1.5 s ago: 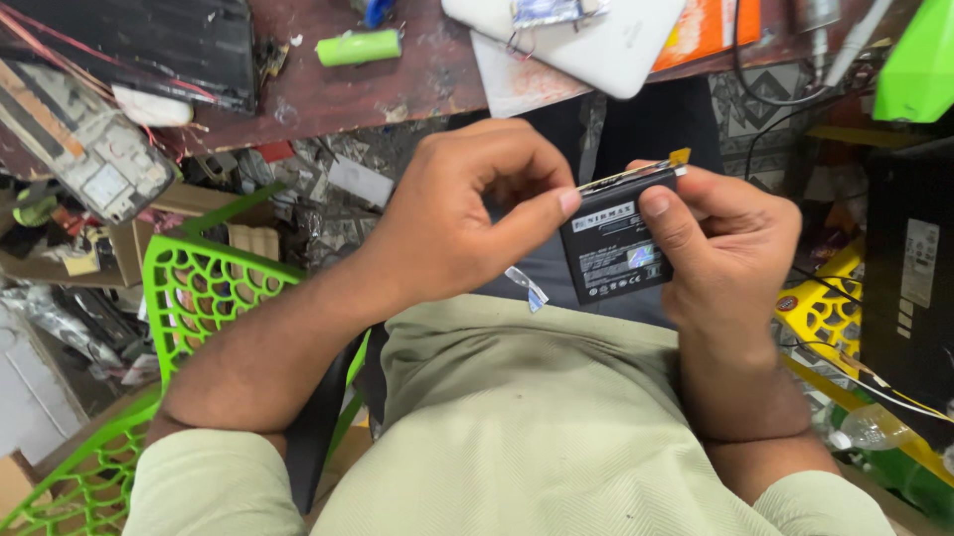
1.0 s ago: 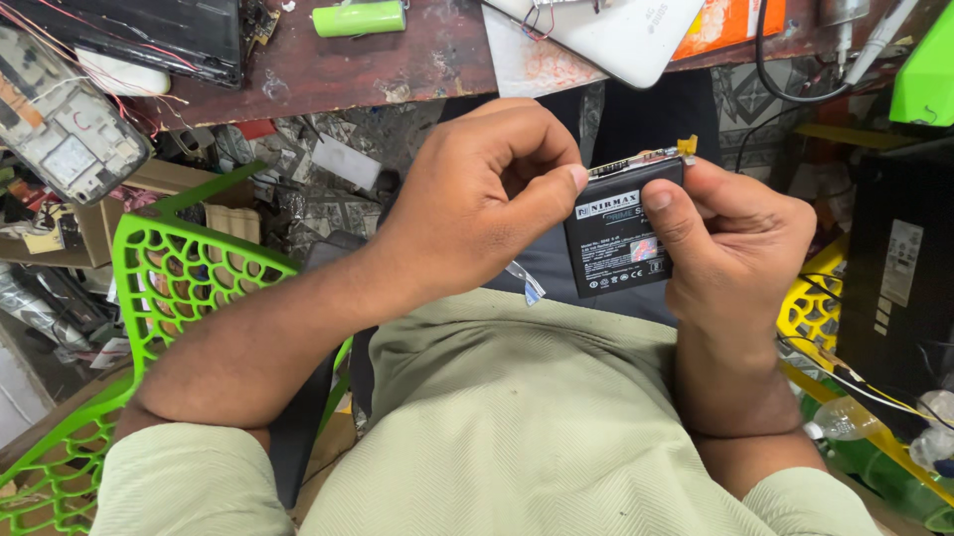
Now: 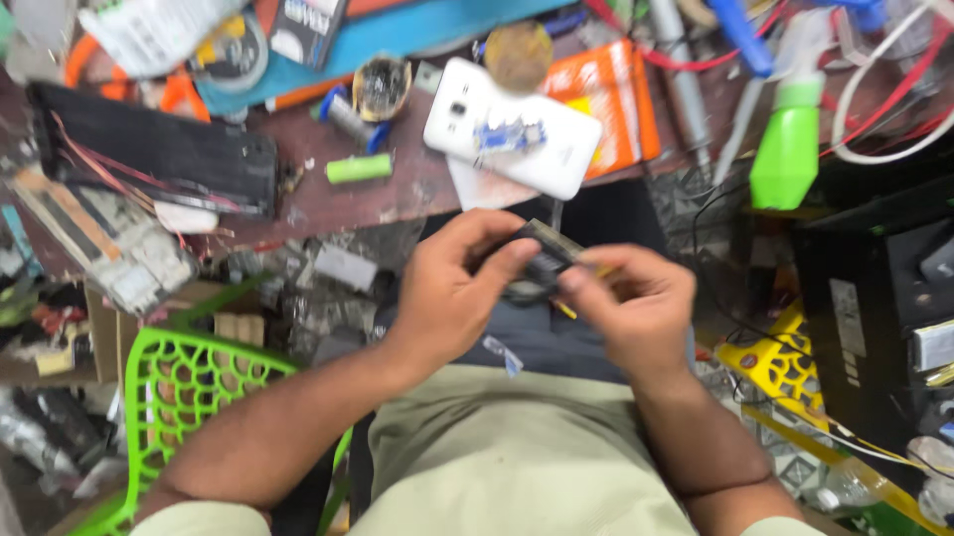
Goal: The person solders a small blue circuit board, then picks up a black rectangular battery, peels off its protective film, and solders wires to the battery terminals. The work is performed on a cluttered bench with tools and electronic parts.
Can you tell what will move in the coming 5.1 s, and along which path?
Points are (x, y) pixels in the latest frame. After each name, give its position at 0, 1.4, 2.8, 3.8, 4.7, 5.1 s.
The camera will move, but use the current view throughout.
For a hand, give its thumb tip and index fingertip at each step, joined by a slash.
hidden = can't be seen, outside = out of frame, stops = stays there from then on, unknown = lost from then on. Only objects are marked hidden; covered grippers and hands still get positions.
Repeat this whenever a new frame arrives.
black rectangular battery: (546, 262) (551, 275) hidden (524, 164) (515, 148) (520, 139)
white smartphone: (510, 128) (510, 128) outside (417, 53) stops
dark gray soldering iron: hidden hidden hidden hidden outside (748, 197)
left hand: (534, 241)/(534, 231) (556, 345)/(582, 227) (469, 216)/(481, 149) (555, 212)/(541, 115) (539, 191)/(535, 112) (544, 189)/(537, 120)
right hand: (572, 274)/(575, 256) (603, 198)/(621, 149) (379, 33)/outside outside outside (709, 165)/(713, 147)

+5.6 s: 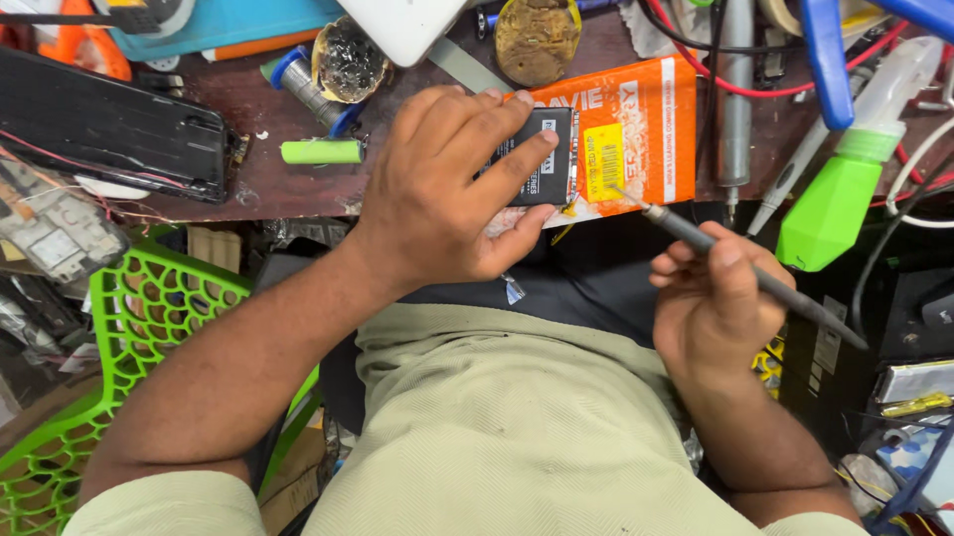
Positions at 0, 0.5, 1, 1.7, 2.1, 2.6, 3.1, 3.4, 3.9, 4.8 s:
dark gray soldering iron: (727, 259) (673, 286) (653, 277) (651, 277) (636, 288) (629, 290) (628, 290) (631, 293) (631, 290) (619, 286)
left hand: (532, 214)/(537, 144) (534, 215)/(539, 142) (540, 214)/(545, 139) (531, 216)/(547, 137) (531, 215)/(547, 135) (547, 225)/(548, 87) (549, 226)/(536, 99) (552, 227)/(534, 106) (554, 229)/(537, 103) (550, 218)/(538, 99)
right hand: (727, 248)/(714, 226) (652, 263)/(675, 253) (628, 259)/(653, 256) (620, 267)/(651, 261) (613, 275)/(637, 268) (608, 275)/(630, 268) (608, 277)/(629, 273) (609, 278)/(634, 276) (606, 279)/(632, 271) (602, 269)/(623, 270)

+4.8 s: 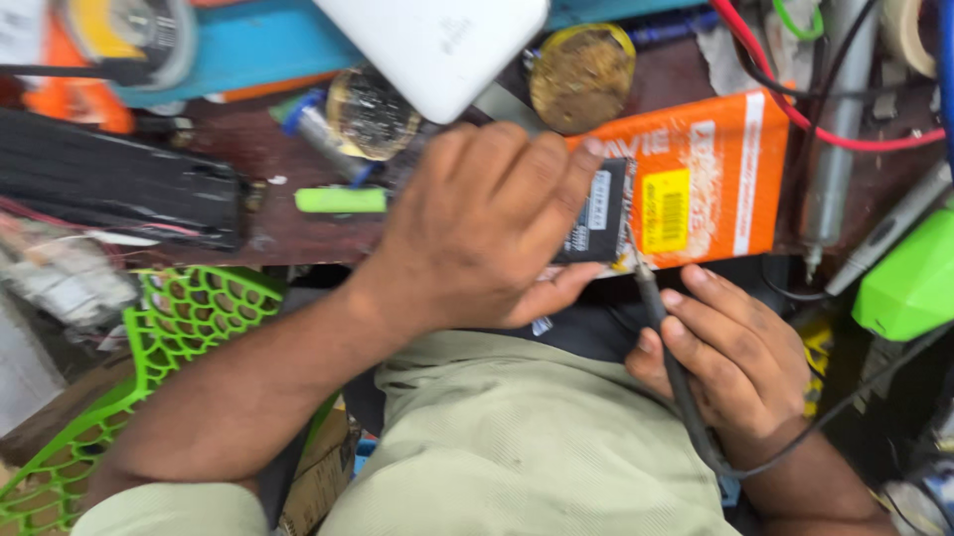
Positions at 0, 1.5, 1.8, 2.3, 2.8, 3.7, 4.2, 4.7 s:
black rectangular battery: (578, 208) (571, 211) (572, 210) (573, 208) (574, 210) (551, 207) (542, 202) (538, 204)
left hand: (594, 270)/(588, 143) (582, 265)/(574, 162) (584, 266)/(575, 166) (582, 265)/(577, 165) (589, 269)/(592, 151) (592, 259)/(601, 241) (586, 270)/(603, 246) (577, 284)/(593, 255)

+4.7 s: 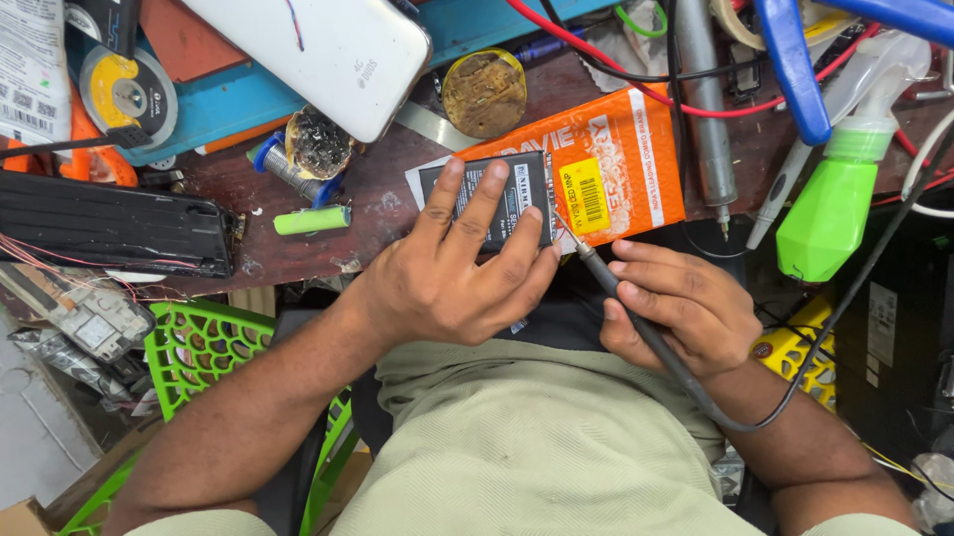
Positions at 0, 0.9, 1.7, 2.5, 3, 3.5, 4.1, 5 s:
black rectangular battery: (487, 204) (487, 204) (486, 205) (497, 195) (498, 189) (500, 191) (508, 212) (502, 227)
dark gray soldering iron: (629, 310) (629, 307) (650, 310) hidden hidden hidden hidden hidden
flat metal blade: (438, 130) (438, 130) (438, 130) (438, 130) (438, 130) (438, 130) (436, 110) (419, 121)
left hand: (535, 272)/(542, 242) (541, 266)/(546, 240) (531, 265)/(539, 261) (520, 250)/(533, 219) (524, 252)/(527, 222) (529, 242)/(510, 211) (510, 262)/(501, 224) (507, 262)/(480, 235)
right hand: (609, 290)/(626, 281) (608, 290)/(627, 277) (629, 296)/(652, 285) unknown

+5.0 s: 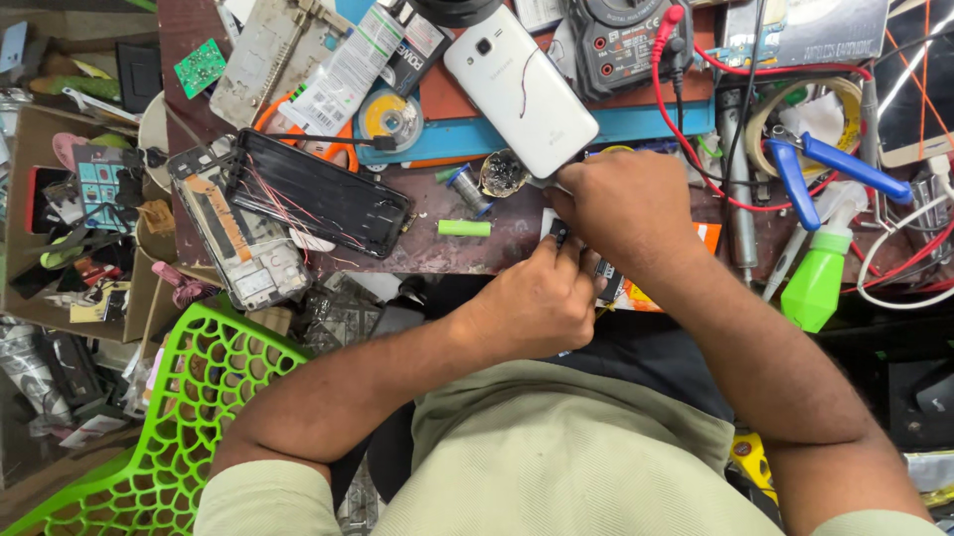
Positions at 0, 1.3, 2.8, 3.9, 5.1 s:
black rectangular battery: (590, 265) (584, 269) (597, 247) stops
flat metal blade: (543, 183) hidden (658, 172) (666, 278) (665, 257)
left hand: (591, 291)/(571, 269) (584, 304)/(578, 283) (594, 287)/(626, 220) (597, 291)/(608, 232) (598, 290)/(607, 230)
right hand: (552, 201)/(578, 197) (619, 206)/(626, 196) (655, 175)/(660, 167) (666, 284)/(671, 279) (667, 267)/(667, 262)

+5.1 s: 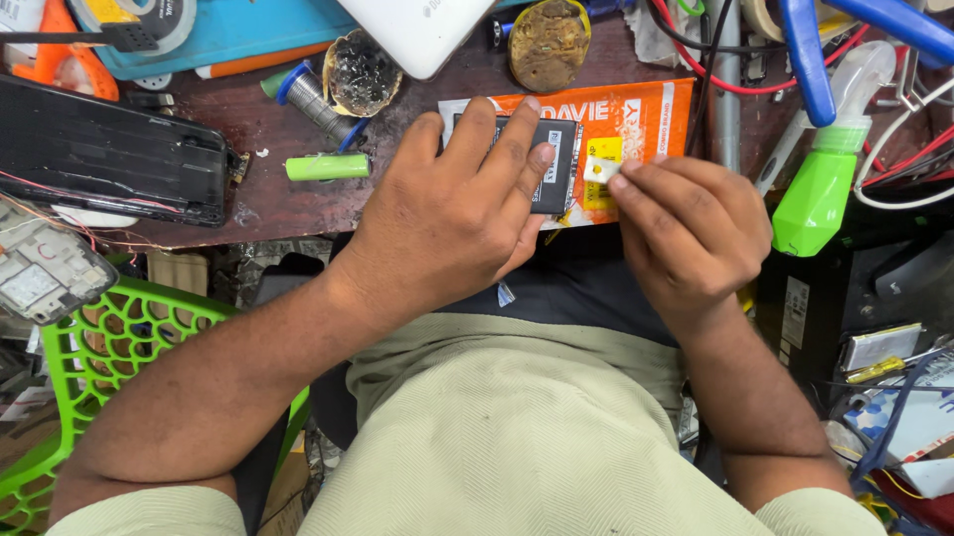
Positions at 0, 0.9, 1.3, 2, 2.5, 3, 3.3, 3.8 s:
flat metal blade: (614, 176) (618, 156) (615, 151) (632, 146) (623, 149) (626, 198) (615, 202) (610, 191)
right hand: (619, 185)/(618, 181) (640, 177)/(619, 157) (635, 154)/(627, 138) (640, 159)/(635, 141) (636, 183)/(610, 153) (649, 229)/(615, 199) (627, 230)/(599, 203) (625, 218)/(593, 193)

